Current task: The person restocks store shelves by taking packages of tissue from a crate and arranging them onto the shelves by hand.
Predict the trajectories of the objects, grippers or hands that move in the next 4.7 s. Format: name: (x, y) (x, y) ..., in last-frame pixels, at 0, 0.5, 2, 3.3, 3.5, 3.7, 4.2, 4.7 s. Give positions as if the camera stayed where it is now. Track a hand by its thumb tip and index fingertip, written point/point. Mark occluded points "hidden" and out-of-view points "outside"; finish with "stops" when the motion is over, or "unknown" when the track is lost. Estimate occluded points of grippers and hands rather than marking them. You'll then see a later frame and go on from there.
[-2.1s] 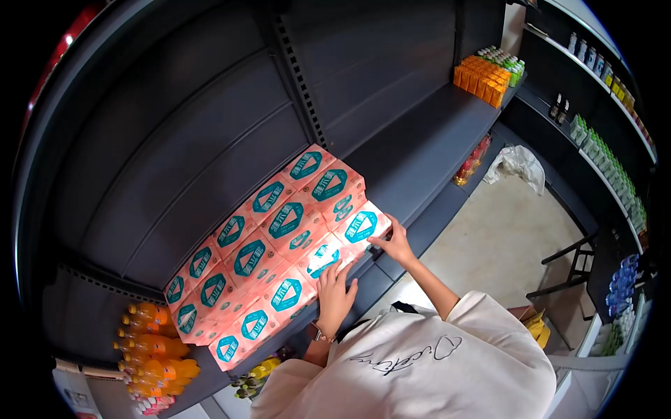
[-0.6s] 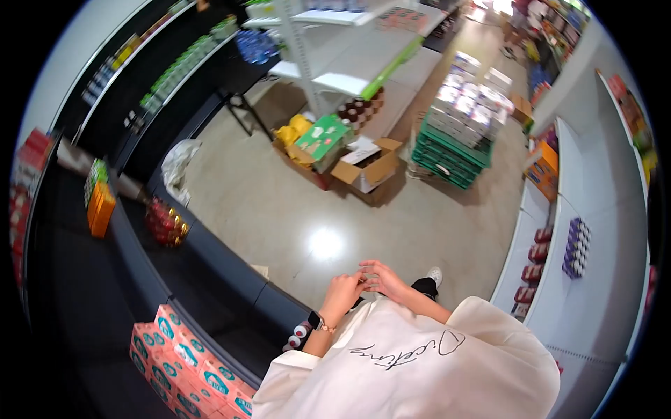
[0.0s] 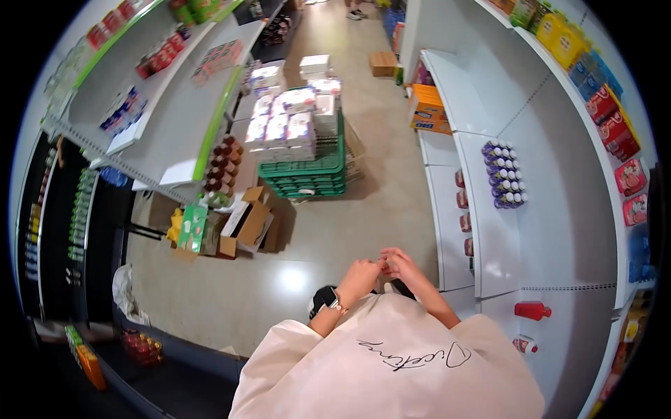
pink and teal tissue pack: hidden hidden (294, 98) (296, 86) (297, 89) (295, 89) (295, 85) (324, 61)
left hand: (375, 274)/(380, 268) (384, 202)/(382, 195) (304, 93)/(301, 94) (300, 81)/(299, 80) (301, 85)/(299, 84) (300, 86)/(299, 84) (302, 83)/(300, 81) (334, 67)/(322, 60)
right hand: (389, 257)/(381, 253) (397, 181)/(392, 181) (300, 55)/(296, 58) (308, 46)/(305, 49) (310, 50)/(305, 51) (295, 47)/(288, 45) (281, 65)/(270, 66) (281, 59)/(271, 58)

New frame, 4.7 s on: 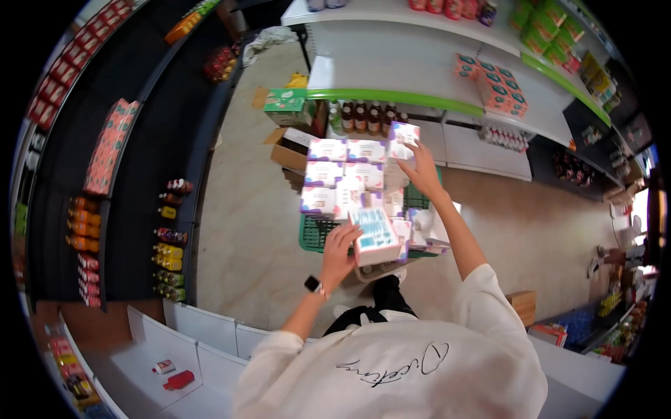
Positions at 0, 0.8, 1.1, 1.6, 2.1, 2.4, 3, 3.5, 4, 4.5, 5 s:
pink and teal tissue pack: (373, 235) (234, 326) (207, 307) (148, 239) (148, 215) (113, 189) (120, 201) (77, 172) stops
pink and teal tissue pack: hidden (105, 184) (105, 184) (105, 184) (105, 184) (105, 184) (105, 184) (105, 184) (105, 184) (103, 184) (88, 182)
left hand: (358, 250)/(360, 231) (241, 337)/(236, 330) (208, 318)/(205, 318) (146, 251)/(148, 252) (146, 222)/(154, 223) (117, 199)/(116, 200) (123, 208)/(125, 212) (82, 177)/(78, 182) (80, 184)/(80, 188) (97, 185)/(97, 190) (81, 187)/(82, 190)
right hand: (400, 163)/(408, 146) (239, 317)/(240, 303) (208, 294)/(210, 292) (153, 229)/(156, 219) (152, 206)/(160, 203) (114, 181)/(119, 178) (123, 193)/(128, 193) (78, 165)/(79, 164) (85, 174)/(84, 168) (102, 177)/(96, 175) (88, 173)/(83, 171)

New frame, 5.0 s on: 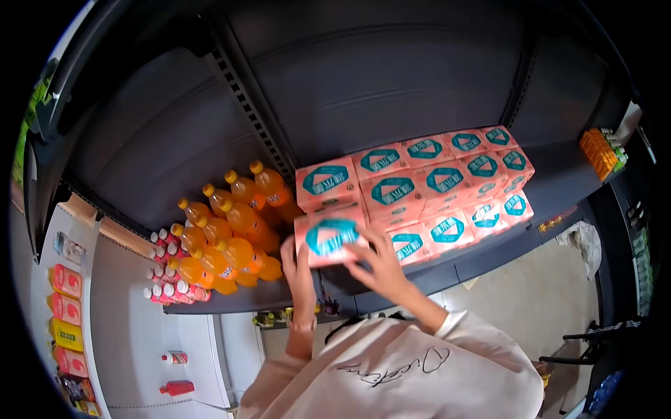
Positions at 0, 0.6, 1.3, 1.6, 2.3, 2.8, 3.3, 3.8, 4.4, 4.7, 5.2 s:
pink and teal tissue pack: (331, 237) (333, 202) stops
pink and teal tissue pack: (406, 246) (397, 248) (409, 266) (420, 251) (375, 149) stops
pink and teal tissue pack: (448, 230) (448, 230) (448, 230) (448, 230) (448, 230) (444, 234) (445, 239) (394, 182) (398, 177) stops
pink and teal tissue pack with torn top: (486, 217) (486, 217) (486, 217) (486, 217) (486, 217) (486, 217) (486, 217) (486, 217) (482, 219) (479, 230) (455, 152)
left hand: (303, 246)/(298, 236) (310, 223)/(302, 210) (404, 301)/(387, 271) (407, 299)/(388, 260) (399, 271)/(401, 254) (328, 228)/(301, 219) (454, 269)/(436, 245) (417, 224)/(402, 201) (478, 241)/(463, 225) (483, 251)/(463, 234) (473, 186)/(453, 163)
right hand: (352, 265)/(349, 245) (403, 245)/(407, 228) (404, 292)/(418, 271) (407, 284)/(421, 271) (388, 172)/(378, 151) (446, 255)/(458, 229) (450, 263)/(457, 244) (414, 207)/(414, 187) (493, 236)/(506, 215) (490, 251)/(500, 225) (463, 179)/(468, 153)

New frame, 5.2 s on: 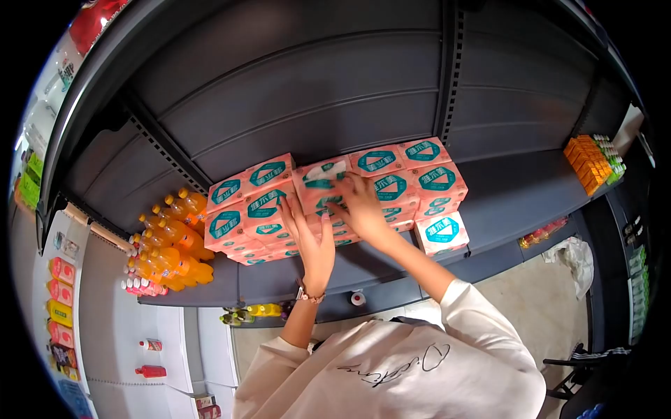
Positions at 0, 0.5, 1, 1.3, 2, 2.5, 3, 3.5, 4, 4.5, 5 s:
pink and teal tissue pack with torn top: (323, 179) (322, 182) (342, 169) (325, 161) stops
pink and teal tissue pack: (442, 231) (442, 231) (442, 231) (442, 231) (442, 231) (442, 231) (435, 244) (340, 212) (327, 191) stops
left hand: (327, 218)/(296, 196) (208, 216)/(197, 211) (215, 207)/(216, 201) (218, 203)/(223, 198) (210, 195)/(207, 187) (406, 280)/(411, 269) (421, 277)/(406, 247) (323, 249)/(313, 230) (338, 237)/(330, 214) (344, 235)/(333, 210) unknown
right hand: (334, 207)/(335, 180) (326, 213)/(332, 180) (336, 193)/(348, 166) (323, 186)/(327, 157) (359, 399)/(328, 399) (403, 381)/(390, 370) (446, 254)/(458, 244) (347, 235)/(376, 203) (344, 206)/(353, 184) (442, 150)/(442, 162) (442, 147)/(438, 165)

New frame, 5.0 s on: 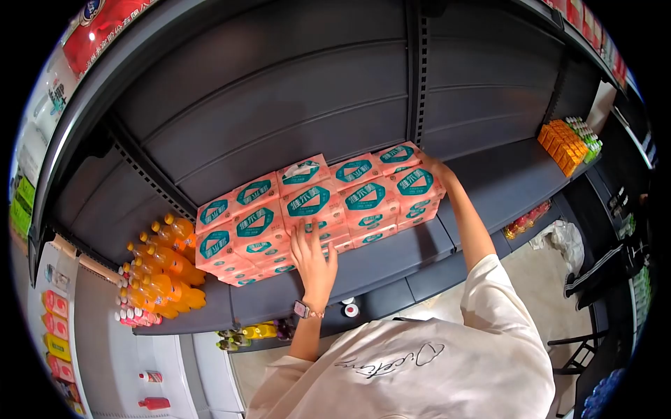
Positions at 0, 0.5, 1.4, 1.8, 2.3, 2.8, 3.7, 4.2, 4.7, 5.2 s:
pink and teal tissue pack: (397, 155) (402, 148) (352, 156) (352, 155) (352, 155) (352, 155) (352, 155) (352, 155) hidden hidden
pink and teal tissue pack: (415, 183) (417, 183) (363, 187) (363, 185) (363, 185) (363, 185) (363, 185) (363, 185) hidden hidden
right hand: (416, 150)/(414, 168) (419, 146)/(432, 152) (372, 157)/(369, 158) (379, 156)/(376, 152) (381, 217)/(396, 171) (375, 204)/(389, 174) (295, 268)/(297, 275) (195, 382)/(192, 381) outside outside

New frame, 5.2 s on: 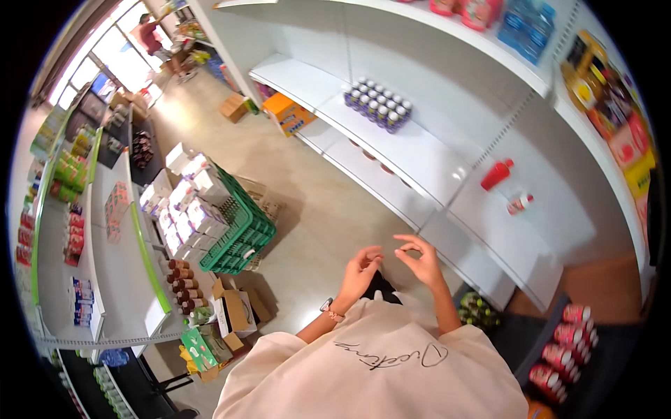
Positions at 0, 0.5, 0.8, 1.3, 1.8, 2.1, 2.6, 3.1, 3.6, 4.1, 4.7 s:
left hand: (378, 259)/(379, 248) (340, 200)/(340, 191) (292, 168)/(291, 163) (214, 139)/(211, 135) (199, 158)/(191, 156) (183, 146)/(179, 147) (182, 125)/(178, 126) (187, 131)/(185, 135) (222, 126)/(220, 133) (210, 108)/(207, 111) (196, 89)/(195, 92)
right hand: (398, 252)/(396, 238) (344, 189)/(338, 180) (288, 155)/(285, 152) (207, 131)/(207, 132) (188, 153)/(189, 154) (177, 139)/(176, 143) (176, 121)/(176, 126) (180, 131)/(179, 137) (209, 121)/(207, 130) (198, 101)/(194, 107) (186, 84)/(183, 86)

